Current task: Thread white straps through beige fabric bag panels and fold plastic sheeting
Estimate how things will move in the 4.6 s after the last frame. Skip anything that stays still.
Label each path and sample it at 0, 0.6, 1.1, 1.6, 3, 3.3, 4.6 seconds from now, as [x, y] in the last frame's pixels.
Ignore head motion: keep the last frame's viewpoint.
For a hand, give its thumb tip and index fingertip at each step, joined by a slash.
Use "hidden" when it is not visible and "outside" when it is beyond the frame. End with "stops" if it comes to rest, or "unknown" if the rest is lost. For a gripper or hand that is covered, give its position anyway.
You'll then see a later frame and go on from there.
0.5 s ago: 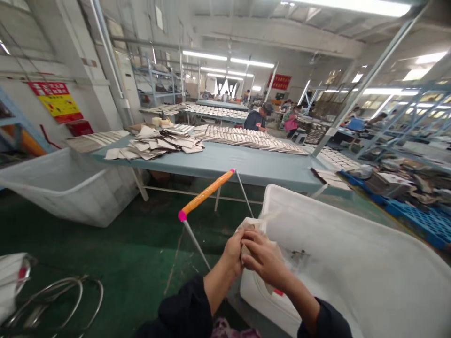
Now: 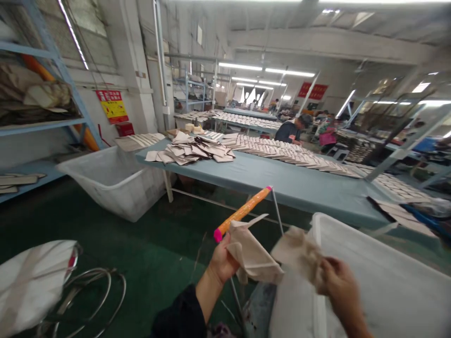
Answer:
beige fabric piece: [252, 252] [186, 196] [135, 161] [89, 144] outside outside hidden
left hand: [231, 233]/[244, 234] [176, 186]/[184, 187] [115, 159]/[119, 159] [53, 139]/[55, 144] outside unknown
right hand: [311, 264]/[309, 264] [222, 187]/[222, 177] [147, 151]/[147, 153] [103, 136]/[104, 139] outside outside unknown

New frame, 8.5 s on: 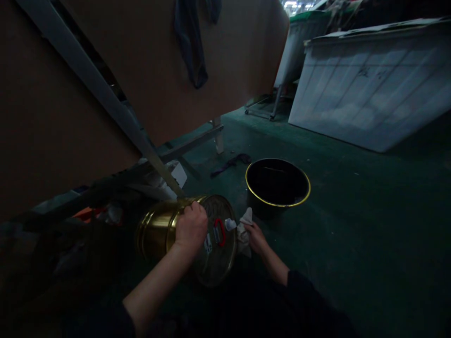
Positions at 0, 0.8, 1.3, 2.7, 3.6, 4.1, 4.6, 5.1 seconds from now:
beige fabric piece: [245, 232] [252, 236] [255, 244] [256, 247] [256, 246] [220, 241] [162, 220] [207, 225]
gold metal can: [189, 237] [202, 230] [211, 226] [211, 224] [191, 247] [178, 261] [148, 254] [116, 246]
left hand: [196, 212]/[198, 213] [238, 222]/[238, 223] [250, 224]/[249, 226] [183, 209]/[182, 206] unknown
right hand: [244, 225]/[245, 220] [255, 230]/[253, 226] [257, 234]/[254, 231] [260, 234]/[258, 232] [257, 237]/[256, 236] [218, 236]/[217, 227] [149, 214]/[146, 214] [193, 212]/[193, 212]

